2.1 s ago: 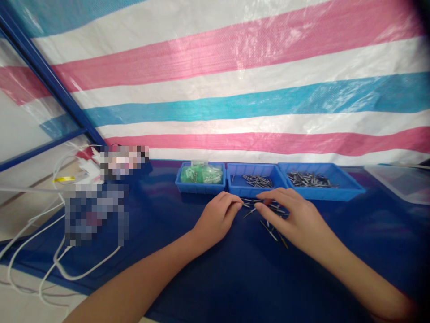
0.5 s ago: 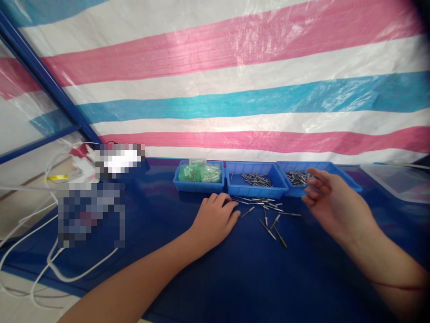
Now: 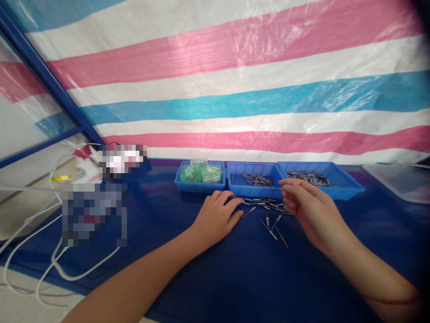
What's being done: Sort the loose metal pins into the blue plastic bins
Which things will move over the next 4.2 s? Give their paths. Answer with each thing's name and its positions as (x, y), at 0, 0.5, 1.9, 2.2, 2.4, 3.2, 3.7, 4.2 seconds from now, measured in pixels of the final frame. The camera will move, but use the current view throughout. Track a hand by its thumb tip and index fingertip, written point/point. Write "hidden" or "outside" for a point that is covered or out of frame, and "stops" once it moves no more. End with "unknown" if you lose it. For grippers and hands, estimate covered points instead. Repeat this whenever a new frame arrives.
brass-tipped metal pin: (282, 237) (282, 237) (282, 237) (282, 237) (282, 237) (282, 237) (282, 237) (266, 239)
left hand: (243, 213)/(244, 205) (240, 212)/(243, 211) (243, 204)/(244, 204) (246, 205)/(246, 203) (244, 204)/(244, 200) (266, 242)/(274, 234) (282, 245)/(293, 240) (263, 230)/(265, 231)
right hand: (283, 186)/(280, 184) (271, 194)/(267, 192) (251, 211)/(244, 218) (249, 211)/(243, 216) (253, 209)/(248, 207) (303, 174)/(304, 165) (287, 185)/(283, 180) (271, 198)/(268, 197)

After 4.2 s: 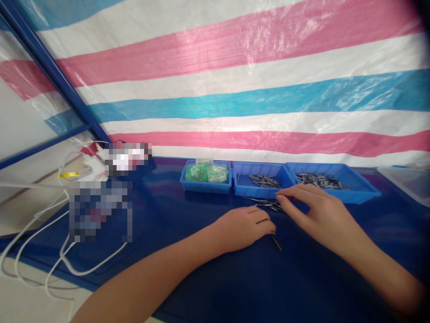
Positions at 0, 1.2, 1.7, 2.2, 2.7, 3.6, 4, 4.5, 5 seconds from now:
thin metal pin: hidden hidden hidden hidden hidden (260, 204) (259, 206) (262, 202) (273, 188)
brass-tipped metal pin: (276, 242) (278, 222) stops
left hand: (272, 233)/(273, 234) (264, 207)/(265, 200) (262, 204)/(257, 202) (259, 218)/(256, 207) (251, 212)/(254, 208) (261, 207)/(260, 203) (260, 203)/(259, 203) (257, 200)/(257, 200) (261, 210)/(260, 204)
right hand: (281, 200)/(278, 199) (271, 202)/(268, 202) (270, 206)/(263, 203) (319, 172)/(309, 173) (294, 182)/(287, 185) (265, 208)/(261, 206) (260, 212)/(256, 215) (264, 207)/(266, 210) (287, 191)/(286, 197)

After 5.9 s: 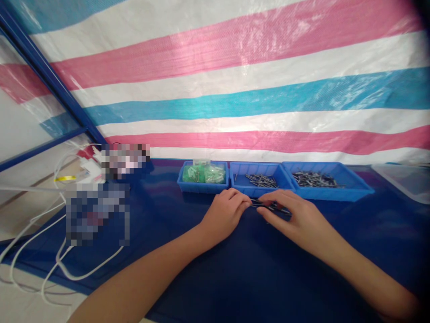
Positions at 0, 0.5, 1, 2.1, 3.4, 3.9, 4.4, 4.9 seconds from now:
left hand: (249, 204)/(251, 208) (258, 209)/(261, 207) (261, 210)/(254, 209) (251, 207)/(250, 208) (255, 202)/(255, 202) (256, 204)/(257, 206) (259, 224)/(260, 213) (254, 216)/(259, 210)
right hand: (262, 209)/(260, 204) (263, 205)/(259, 204) (264, 208)/(258, 205) (273, 193)/(269, 195) (253, 213)/(251, 213) (263, 207)/(266, 210) (326, 170)/(328, 168) (274, 200)/(272, 198)

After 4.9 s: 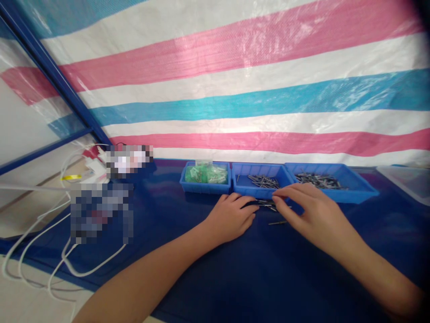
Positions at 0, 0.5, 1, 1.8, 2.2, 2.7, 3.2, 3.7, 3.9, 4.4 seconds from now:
brass-tipped metal pin: (277, 223) (277, 223) (277, 223) (277, 223) (277, 223) (277, 223) (277, 223) (290, 230) hidden hidden
left hand: (256, 216)/(261, 210) (254, 213)/(257, 211) (260, 209)/(262, 210) (265, 213)/(263, 212) (260, 206)/(254, 202) (259, 218)/(260, 209) (260, 216)/(260, 214) (260, 211)/(258, 213) (261, 208)/(262, 209) (264, 204)/(263, 205)
right hand: (277, 200)/(274, 198) (265, 215)/(259, 213) (261, 217)/(254, 211) (266, 206)/(263, 206) (265, 207)/(259, 206) (324, 169)/(313, 170) (288, 213)/(283, 206) (279, 213)/(272, 207) (269, 213)/(263, 213) (265, 212)/(256, 210)

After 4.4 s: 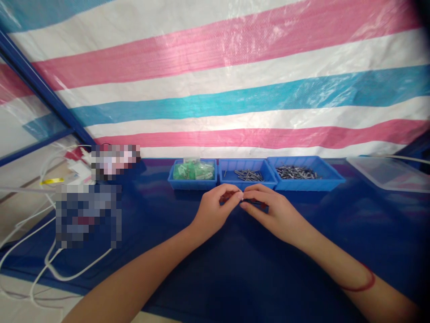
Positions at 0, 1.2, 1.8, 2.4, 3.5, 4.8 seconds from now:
brass-tipped metal pin: hidden (274, 242) (274, 242) (268, 244) (240, 198) hidden
left hand: (242, 196)/(242, 198) (268, 244)/(274, 230) (258, 238)/(264, 229) (260, 242)/(267, 241) (240, 193)/(238, 196) (238, 199)/(240, 200)
right hand: (244, 204)/(237, 203) (287, 169)/(287, 167) (266, 184)/(261, 185) (260, 189)/(257, 191) (239, 203)/(239, 211) (293, 164)/(292, 168)

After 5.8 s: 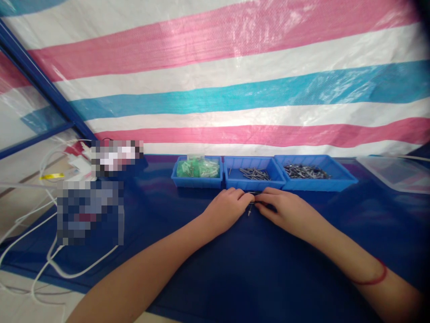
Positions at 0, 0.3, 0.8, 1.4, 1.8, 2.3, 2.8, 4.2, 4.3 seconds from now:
thin metal pin: (250, 210) (253, 209) (248, 194) (257, 191) hidden hidden hidden hidden hidden
long silver-tipped metal pin: (288, 206) (288, 206) (288, 206) (288, 206) (288, 206) (286, 205) (263, 204) (262, 193) (275, 174)
left hand: (249, 206)/(251, 203) (248, 203)/(251, 193) (249, 196)/(250, 195) (250, 197)/(250, 198) (257, 210)/(260, 205) (268, 224)/(273, 209) (263, 210)/(262, 200) (254, 201)/(257, 203) (256, 205)/(260, 205)
right hand: (259, 205)/(253, 206) (258, 202)/(253, 203) (250, 201)/(244, 202) (258, 200)/(260, 201) (299, 165)/(299, 166) (291, 205)/(290, 205) (268, 205)/(264, 208) (269, 187)/(275, 199) (288, 172)/(288, 180)

